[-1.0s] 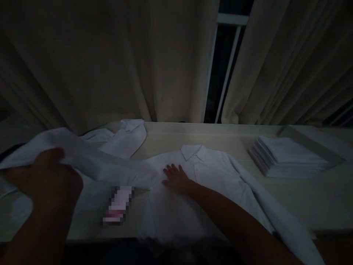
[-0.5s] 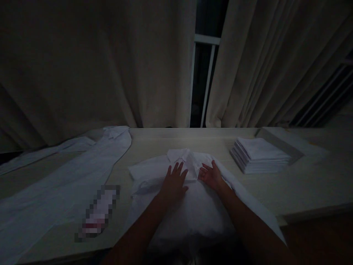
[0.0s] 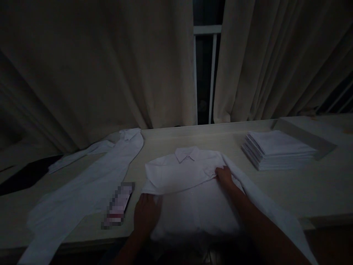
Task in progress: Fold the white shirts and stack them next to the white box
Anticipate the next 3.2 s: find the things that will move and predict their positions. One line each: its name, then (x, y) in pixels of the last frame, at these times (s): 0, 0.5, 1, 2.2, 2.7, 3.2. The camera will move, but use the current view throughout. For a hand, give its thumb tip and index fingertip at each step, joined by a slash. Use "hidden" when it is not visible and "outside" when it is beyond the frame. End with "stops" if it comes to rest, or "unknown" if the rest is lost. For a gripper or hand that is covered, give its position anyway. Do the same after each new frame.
white long-sleeved shirt: (192, 197) (196, 198) (193, 198) (184, 201) (176, 201) (182, 201)
left hand: (160, 197)/(154, 196) (159, 196)/(151, 194) (159, 195)/(151, 194) (159, 191)/(155, 190) (145, 194)/(148, 191) (148, 195)/(147, 201)
right hand: (215, 168)/(216, 165) (220, 166)/(220, 167) (219, 173)/(223, 174) (148, 164)/(153, 159) unknown

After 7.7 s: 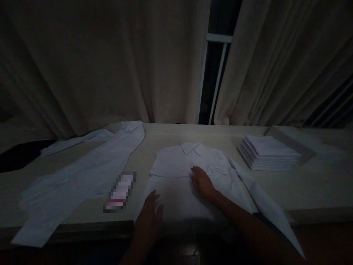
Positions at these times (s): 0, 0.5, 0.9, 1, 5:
white long-sleeved shirt: (193, 197) (197, 192) (197, 190) (196, 190) (195, 187)
left hand: (161, 206)/(159, 196) (164, 183)/(159, 180) (175, 174)/(170, 165) (173, 175)/(168, 165) (162, 173)/(159, 169)
right hand: (193, 177)/(192, 169) (229, 173)/(229, 169) (227, 173)/(228, 169) (227, 174)/(227, 169) (242, 190)/(239, 187)

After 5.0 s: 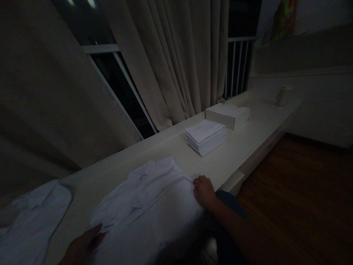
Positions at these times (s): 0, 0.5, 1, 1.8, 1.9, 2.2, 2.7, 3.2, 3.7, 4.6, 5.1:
white long-sleeved shirt: (154, 217) (154, 215) (154, 211) (169, 198) (167, 197) (167, 196) (174, 192) (166, 198) (159, 214) (154, 217) (158, 215)
left hand: (106, 234)/(104, 228) (105, 234)/(105, 227) (117, 200)/(104, 201) (178, 155)/(176, 156) (175, 152)/(173, 152) (176, 153)/(172, 153) unknown
right hand: (197, 186)/(195, 184) (175, 164)/(173, 160) (184, 171)/(186, 161) (186, 172)/(186, 172) (187, 172)/(187, 172) (188, 171)/(187, 170) (188, 173)/(188, 171) (182, 174)/(182, 170) (188, 177)/(186, 179) (170, 173)/(172, 165) (164, 171)/(169, 159)

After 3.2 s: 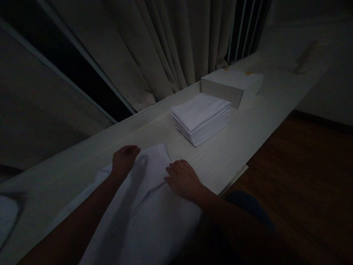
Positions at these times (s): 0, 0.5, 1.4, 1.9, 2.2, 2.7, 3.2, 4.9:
white long-sleeved shirt: (142, 217) (135, 236) (127, 241) (138, 229) (142, 220) (137, 219) (137, 210) outside
left hand: (140, 150)/(138, 149) outside/(70, 253) (94, 227)/(84, 214) (95, 214)/(76, 208) unknown
right hand: (166, 180)/(167, 173) (175, 182)/(173, 182) (148, 179)/(152, 164) (143, 171)/(150, 152) (143, 167)/(149, 150) (143, 161)/(146, 150) (138, 157)/(143, 145) (209, 262)/(207, 251)

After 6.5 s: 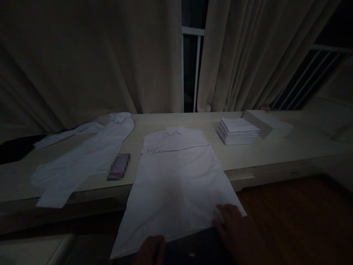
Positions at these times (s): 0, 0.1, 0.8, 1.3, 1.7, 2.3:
right hand: (218, 219)/(217, 207) (198, 231)/(196, 221) (194, 228)/(193, 228) (189, 228)/(188, 231) (187, 237)/(186, 235) (237, 207)/(234, 212)

